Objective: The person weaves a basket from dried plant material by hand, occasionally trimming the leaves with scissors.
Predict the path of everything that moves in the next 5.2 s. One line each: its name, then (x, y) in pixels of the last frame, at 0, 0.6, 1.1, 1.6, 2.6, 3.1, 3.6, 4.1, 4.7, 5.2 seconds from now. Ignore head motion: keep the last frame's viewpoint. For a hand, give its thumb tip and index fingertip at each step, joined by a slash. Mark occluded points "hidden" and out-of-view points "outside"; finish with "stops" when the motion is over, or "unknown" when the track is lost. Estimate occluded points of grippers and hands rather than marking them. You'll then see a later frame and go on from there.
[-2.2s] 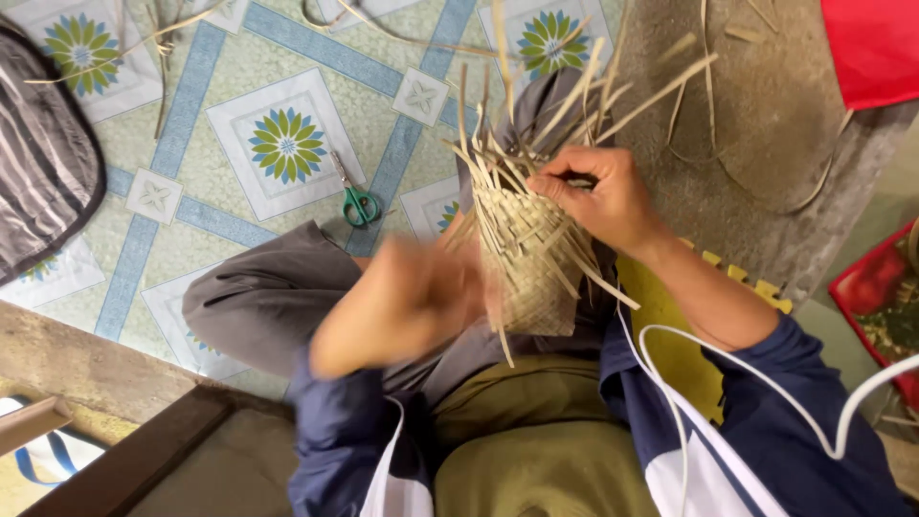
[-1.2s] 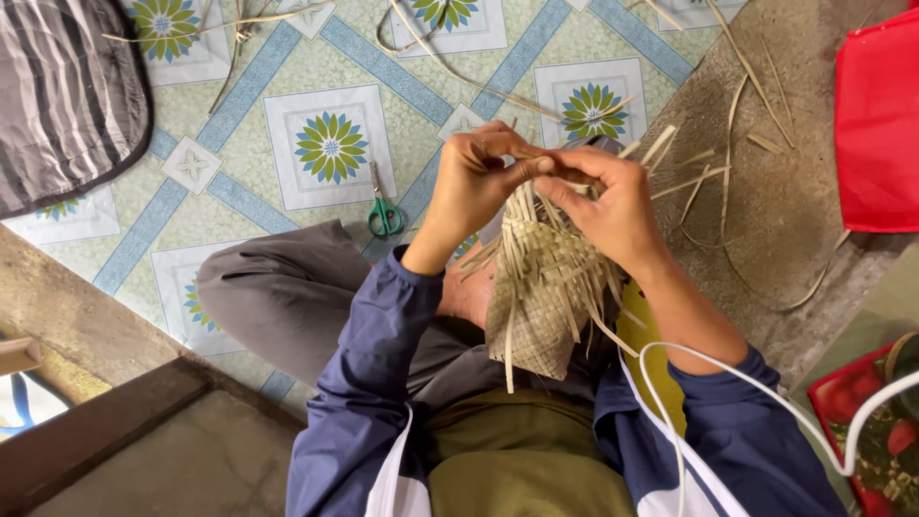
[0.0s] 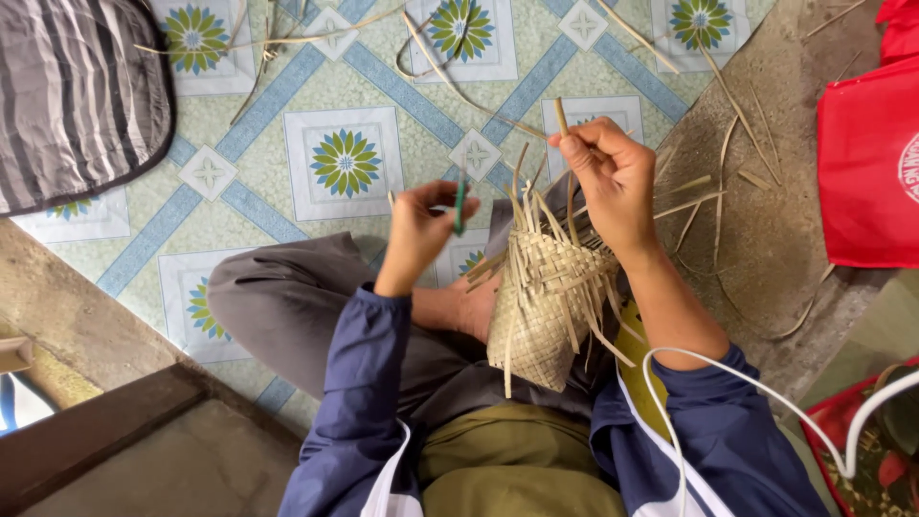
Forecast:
woven leaf basket: (546, 302) (519, 287) (495, 262) (519, 281) (525, 330) (525, 333) (520, 325) (517, 325) (518, 329) (528, 319)
green-handled scissors: (459, 204) (532, 187) (403, 172) (429, 222) stops
pink-handled weaving tool: hidden hidden hidden hidden hidden hidden (428, 339) (428, 334) (435, 325) (440, 318)
left hand: (485, 206)/(472, 189) (542, 201)/(535, 172) (418, 192)/(403, 187) (505, 225)/(480, 231) (506, 301)/(515, 283) (518, 293)/(518, 270) (492, 298)/(508, 293) (490, 297)/(508, 294) (502, 300)/(520, 292) (516, 283)/(521, 283)
right hand: (563, 137)/(555, 141) (565, 148)/(563, 143) (570, 156)/(570, 149) (544, 249)/(558, 201) (549, 283)/(537, 271) (533, 288)/(525, 275) (535, 287)/(526, 276) (533, 296)/(526, 283) (535, 298)/(530, 284) (528, 234)/(538, 233)

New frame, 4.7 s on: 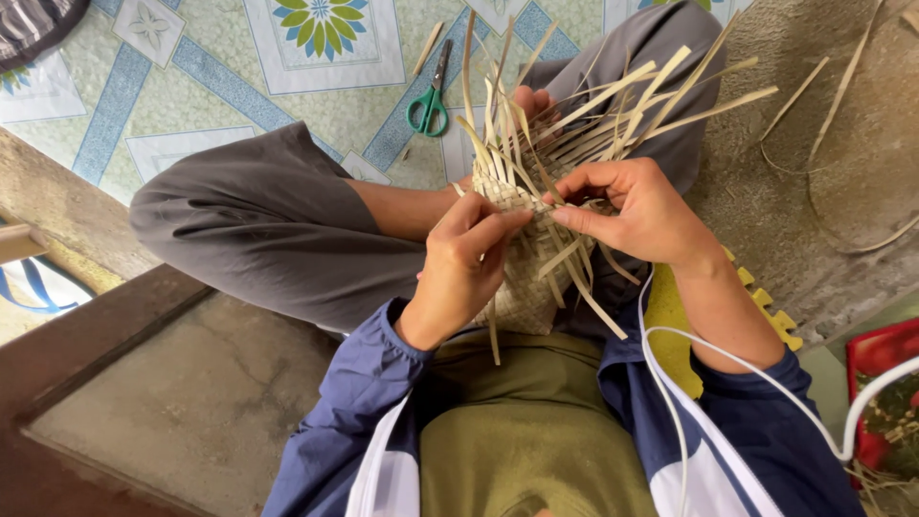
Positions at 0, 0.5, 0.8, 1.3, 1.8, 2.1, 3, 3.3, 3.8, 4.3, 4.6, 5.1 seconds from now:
woven leaf basket: (526, 258) (537, 250) (538, 242) (537, 238) (530, 239) (532, 239) (542, 234) (540, 232) (534, 232) (517, 241) (511, 243) (509, 246)
pink-handled weaving tool: (420, 253) (428, 242) (431, 233) (430, 221) (425, 221) (429, 218) (436, 223) (435, 226) (485, 195) hidden hidden hidden
left hand: (508, 222)/(531, 214) (528, 199)/(535, 200) (522, 199)/(538, 187) (528, 187)/(541, 184) (521, 183)/(535, 186) (530, 195)/(539, 178) (538, 192)/(548, 186) (534, 193)/(551, 182) (527, 185)/(538, 162) (516, 185)/(516, 155) (510, 175)/(509, 173) (510, 192)/(509, 188)
right hand: (553, 217)/(549, 198) (550, 134)/(564, 133) (584, 38)/(567, 29) (597, 156)/(590, 145) (600, 167)/(587, 160) (605, 163)/(592, 158) (598, 159)/(596, 163) (595, 166)/(593, 168) (585, 170)/(578, 170) (549, 165)/(544, 154) (544, 175)/(544, 164) (569, 193)/(594, 177)

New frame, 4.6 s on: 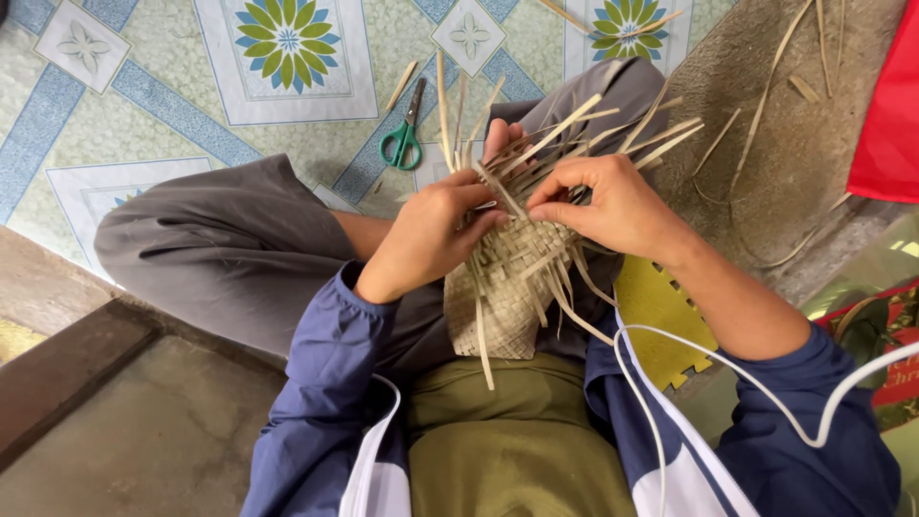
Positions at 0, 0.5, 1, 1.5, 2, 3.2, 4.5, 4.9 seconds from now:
pink-handled weaving tool: hidden hidden hidden (409, 245) (368, 256) hidden hidden (381, 281)
left hand: (501, 215)/(498, 213) (508, 234)/(506, 230) (514, 262)/(495, 250) (511, 253)/(512, 243) (467, 276)/(463, 274) (492, 259)/(475, 246) (508, 235)/(490, 197) (474, 248)/(488, 232)
right hand: (531, 215)/(531, 205) (562, 234)/(584, 220) (529, 238)/(531, 222) (521, 240)/(523, 239) (527, 226)/(528, 210) (527, 234)/(527, 221) (519, 207)/(526, 206) (535, 215)/(538, 231)

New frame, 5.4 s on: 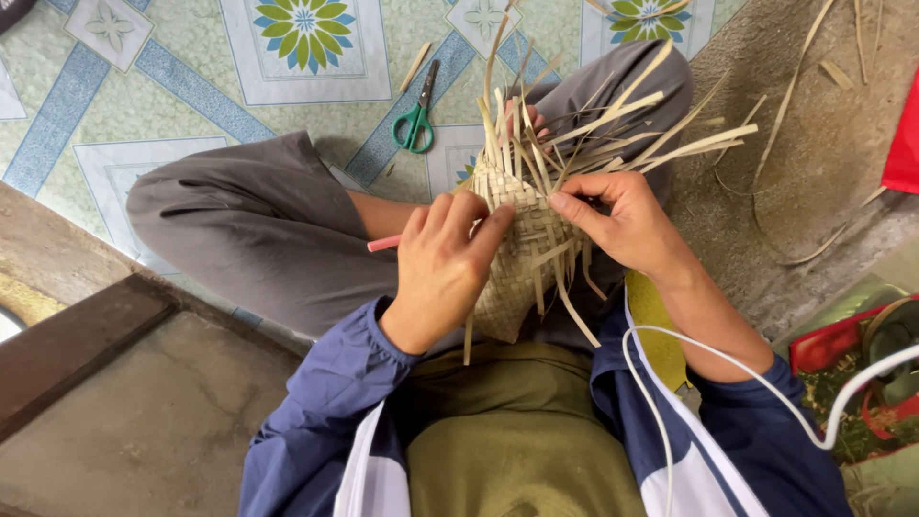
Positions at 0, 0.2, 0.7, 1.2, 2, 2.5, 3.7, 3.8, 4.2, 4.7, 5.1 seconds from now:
woven leaf basket: (523, 256) (521, 255) (525, 254) (515, 254) (518, 254) (514, 249) (520, 252) (518, 250) (511, 248) (499, 245) (499, 254)
pink-handled weaving tool: (391, 241) (391, 240) (408, 242) (417, 219) (423, 192) (480, 198) (548, 193) (547, 192) hidden hidden hidden
left hand: (490, 218)/(507, 213) (493, 214)/(507, 214) (505, 220)/(508, 224) (501, 211)/(520, 207) (555, 179)/(540, 157) (514, 202)/(497, 183) (525, 192)/(540, 193) (523, 191)/(539, 191) (514, 192)/(531, 193) (536, 156)/(525, 148) (542, 188)/(540, 187)
right hand: (550, 197)/(553, 216) (542, 205)/(551, 220) (537, 206)/(549, 220) (548, 194)/(548, 204) (569, 190)/(572, 145) (598, 205)/(600, 202) (597, 199)/(606, 205) (594, 198)/(602, 205) (581, 198)/(595, 199) (558, 190)/(574, 179) (556, 198)/(558, 194)

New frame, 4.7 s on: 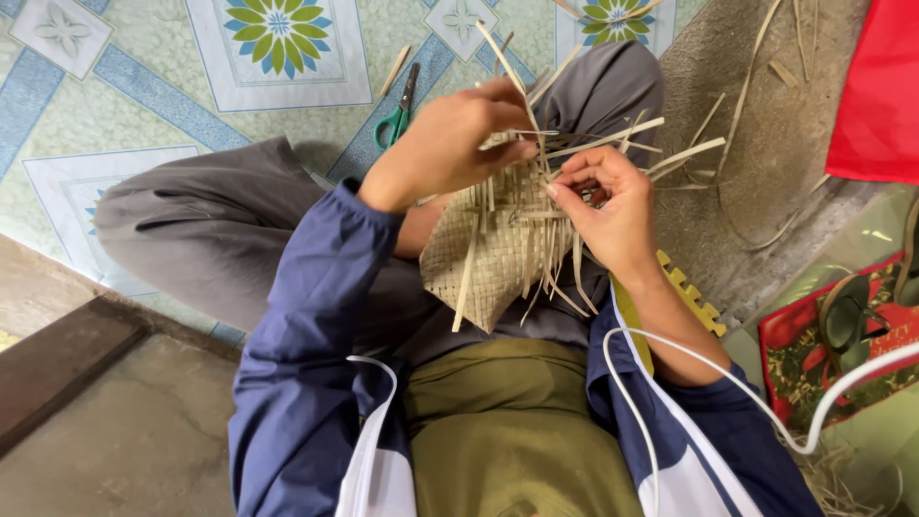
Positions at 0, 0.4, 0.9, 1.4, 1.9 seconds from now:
woven leaf basket: (497, 241) (496, 250) (511, 251) (502, 268) (500, 271)
left hand: (531, 151)/(519, 144) (536, 183)/(533, 182) (543, 199)/(527, 196) (507, 214)/(495, 218) (508, 216)/(501, 223)
right hand: (550, 185)/(566, 173) (549, 192)/(551, 188) (555, 197)/(558, 192) (528, 211)/(538, 210) (525, 224)/(537, 219)

